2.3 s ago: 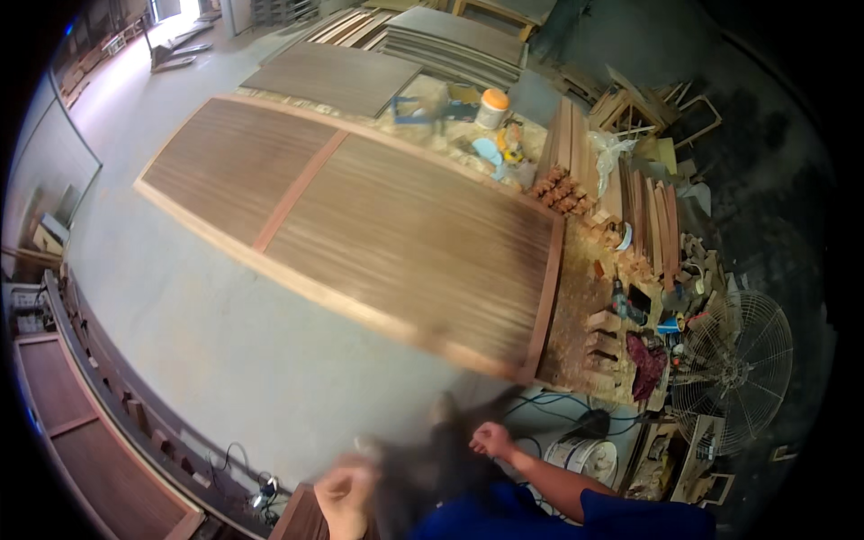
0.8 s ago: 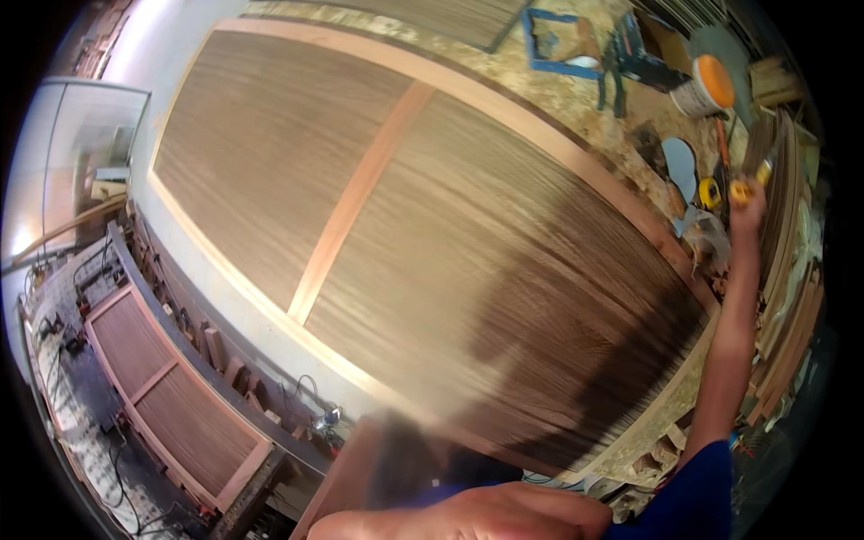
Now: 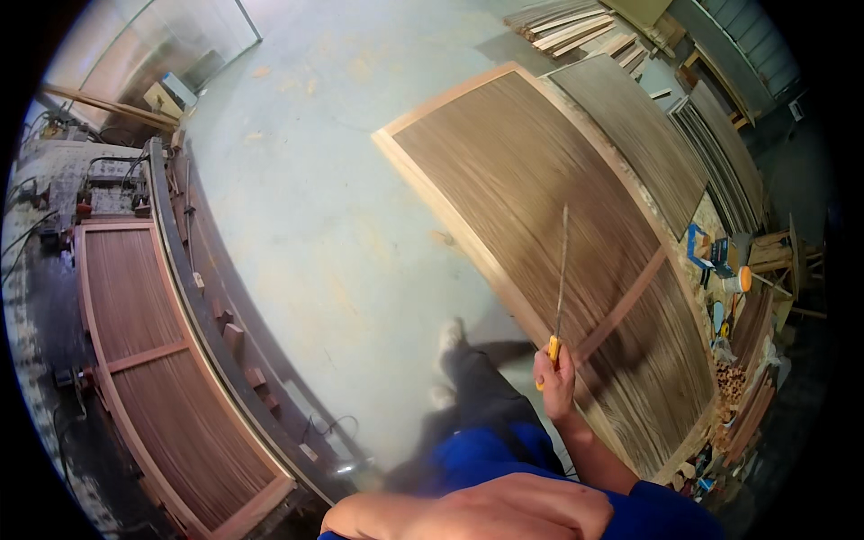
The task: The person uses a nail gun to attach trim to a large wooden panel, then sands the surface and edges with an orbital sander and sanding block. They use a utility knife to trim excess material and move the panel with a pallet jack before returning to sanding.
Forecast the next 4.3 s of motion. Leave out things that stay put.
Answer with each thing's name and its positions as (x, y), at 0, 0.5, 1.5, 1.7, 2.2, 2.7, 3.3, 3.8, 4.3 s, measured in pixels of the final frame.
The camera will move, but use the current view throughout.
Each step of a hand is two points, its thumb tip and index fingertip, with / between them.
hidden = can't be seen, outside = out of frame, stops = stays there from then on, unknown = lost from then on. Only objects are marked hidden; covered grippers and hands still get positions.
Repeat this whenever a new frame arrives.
hand saw with yellow handle: (560, 300) (375, 154) (449, 66) (450, 81) (466, 86) (457, 70) (504, 68) stops
left hand: outside (181, 15)/(214, 21) outside (510, 2)/(501, 3) (524, 74)/(522, 76) (496, 71)/(498, 72) (510, 70)/(502, 66) stops
right hand: (544, 352)/(544, 361) (388, 184)/(392, 184) (422, 78)/(419, 83) (436, 91)/(435, 92) (480, 93)/(482, 97) (475, 78)/(476, 78) (519, 58)/(526, 62) stops

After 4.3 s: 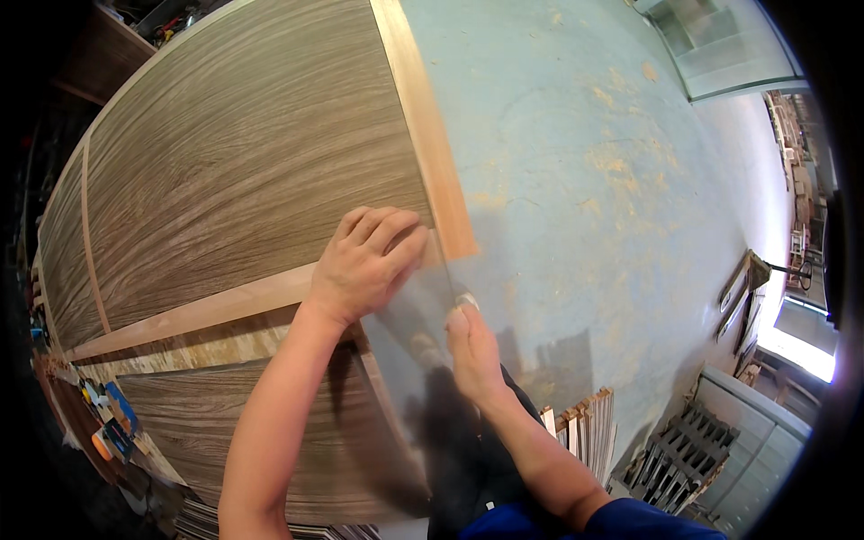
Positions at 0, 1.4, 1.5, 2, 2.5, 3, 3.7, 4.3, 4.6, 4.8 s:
hand saw with yellow handle: (445, 265) (443, 263) (443, 263) (453, 288) (469, 295) (456, 299) (468, 415) (552, 356) (620, 263) (622, 173)
left hand: (411, 255)/(423, 233) (406, 258)/(409, 232) (406, 258)/(409, 232) (405, 255)/(410, 229) (408, 254)/(409, 230) (405, 254)/(409, 232) (404, 252)/(409, 226) (461, 252)/(440, 252) (430, 171)/(408, 155) (407, 87)/(396, 72)
right hand: (457, 314)/(449, 329) (454, 308)/(452, 320) (455, 309)/(453, 323) (456, 334)/(455, 341) (478, 374)/(474, 384) (461, 348)/(463, 359) (477, 446)/(477, 446) (560, 405)/(568, 410) (630, 312)/(635, 322) (641, 211)/(654, 225)

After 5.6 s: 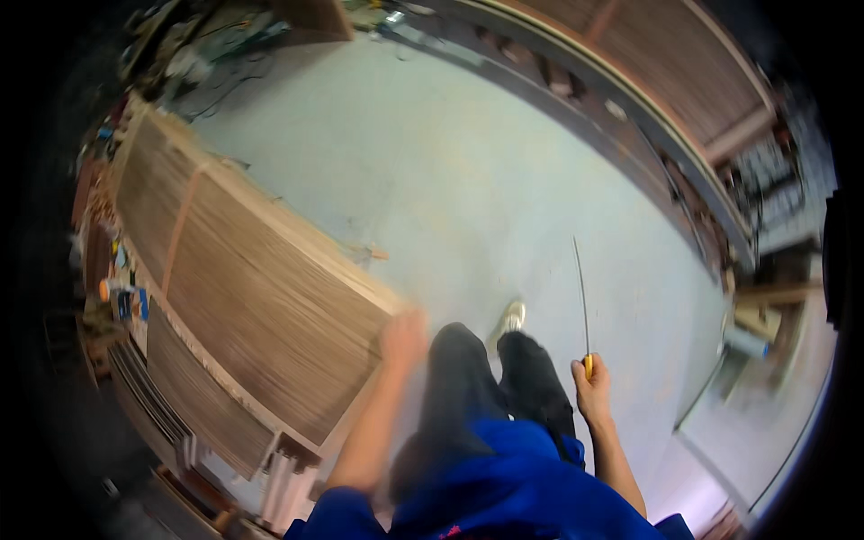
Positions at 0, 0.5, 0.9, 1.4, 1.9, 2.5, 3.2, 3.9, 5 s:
hand saw with yellow handle: (586, 324) (486, 99) (269, 73) (152, 133) (104, 227) (106, 272) (106, 272) hidden hidden
left hand: (420, 329)/(417, 309) (428, 311)/(426, 314) (301, 78)/(308, 79) (178, 133)/(181, 133) (36, 174)/(39, 163) (49, 202)/(55, 192) unknown
right hand: (575, 360)/(582, 370) (517, 135)/(521, 133) (310, 65)/(323, 77) (185, 102)/(196, 99) (113, 216)/(116, 212) (127, 250)/(127, 252) (177, 138)/(179, 139) (336, 181)/(341, 180) (597, 511)/(594, 508)

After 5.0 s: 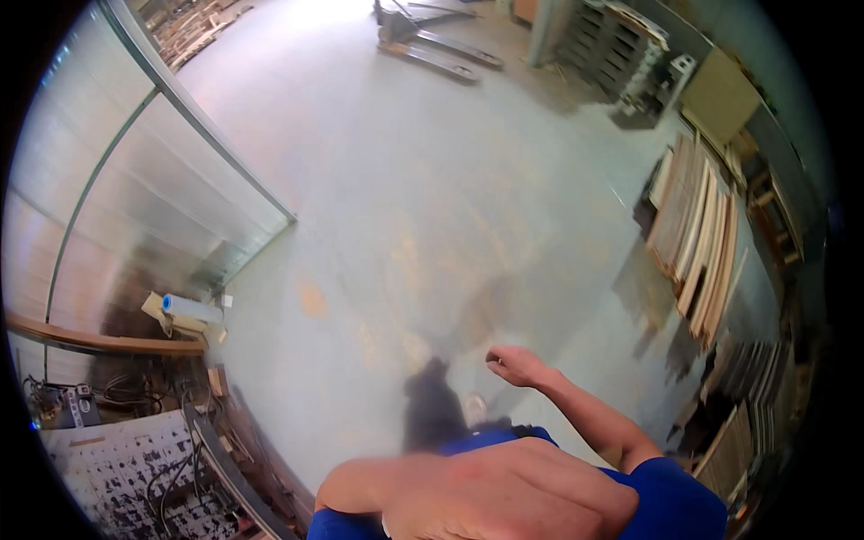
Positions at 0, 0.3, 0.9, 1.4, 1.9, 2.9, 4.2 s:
worn yellow pallet jack: (416, 40) (416, 40) (416, 40) (416, 40) (416, 40) (360, 15) (300, 37)
left hand: outside outside/(274, 13) (285, 9)/(290, 13) (255, 14)/(257, 16) (260, 9)/(260, 10) outside outside
right hand: (494, 365)/(494, 362) (475, 237)/(478, 242) (406, 91)/(408, 94) (341, 24)/(343, 26) outside outside outside

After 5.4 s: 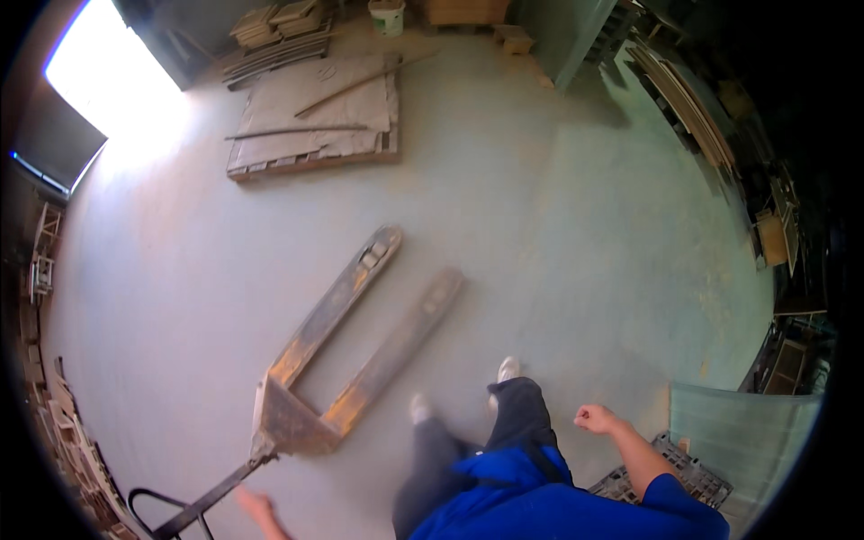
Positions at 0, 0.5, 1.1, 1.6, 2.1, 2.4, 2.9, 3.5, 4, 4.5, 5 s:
cardboard-covered wooden pallet: (321, 115) (321, 115) (321, 115) (321, 115) (321, 115) (321, 115) (368, 126) (387, 105) (451, 120) (513, 146) (591, 177)
long grey strip: (297, 130) (297, 130) (297, 130) (323, 154) (328, 162) (359, 138) (359, 144) (372, 124) (438, 149) (513, 189) (607, 216)
long brown wooden strip: (358, 84) (358, 84) (358, 84) (375, 81) (386, 87) (385, 86) (382, 91) (411, 82) (471, 98) (527, 120) (605, 147)
left hand: (270, 484)/(250, 474) (406, 284)/(398, 287) (386, 138)/(388, 145) (367, 139)/(364, 149) (361, 143)/(359, 152) (409, 131)/(408, 139) (395, 127)/(398, 131) (445, 135)/(450, 137) (515, 167)/(517, 171) (576, 209)/(578, 211) (650, 225)/(651, 228)
right hand: (584, 422)/(587, 422) (602, 216)/(603, 218) (517, 73)/(519, 74) (410, 66)/(406, 61) (395, 88)/(399, 88) (393, 90)/(399, 90) (384, 94)/(390, 95) (440, 97)/(449, 95) (501, 115)/(513, 106) (564, 141)/(569, 137) (628, 167)/(629, 165)

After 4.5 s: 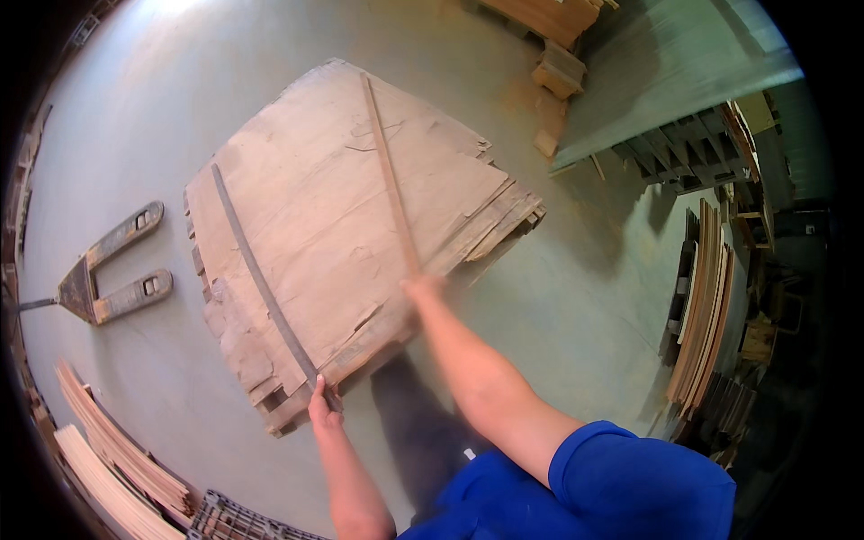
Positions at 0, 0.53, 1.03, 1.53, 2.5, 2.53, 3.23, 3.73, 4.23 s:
cardboard-covered wooden pallet: (337, 229) (405, 340) (472, 393) (512, 414) (534, 450) (534, 450) (526, 438) stops
long grey strip: (263, 286) (375, 442) (481, 496) (533, 504) (563, 524) (563, 524) (562, 510) (542, 521) (532, 515)
long brown wooden strip: (398, 209) (494, 346) (554, 393) (584, 411) (598, 453) (597, 452) (593, 448) (598, 424) (596, 402)
left hand: (318, 376)/(324, 378) (436, 466)/(437, 468) (518, 491)/(518, 491) (557, 490)/(557, 491) (575, 513)/(574, 513) (576, 512)/(574, 511) (571, 501)/(571, 501) (555, 511)/(554, 511) (544, 511)/(542, 512)
right hand: (403, 284)/(435, 281) (497, 384)/(509, 379) (555, 418)/(561, 411) (587, 429)/(591, 421) (600, 468)/(606, 457) (599, 467)/(605, 457) (593, 458)/(594, 455) (604, 432)/(607, 427) (611, 407)/(617, 398)

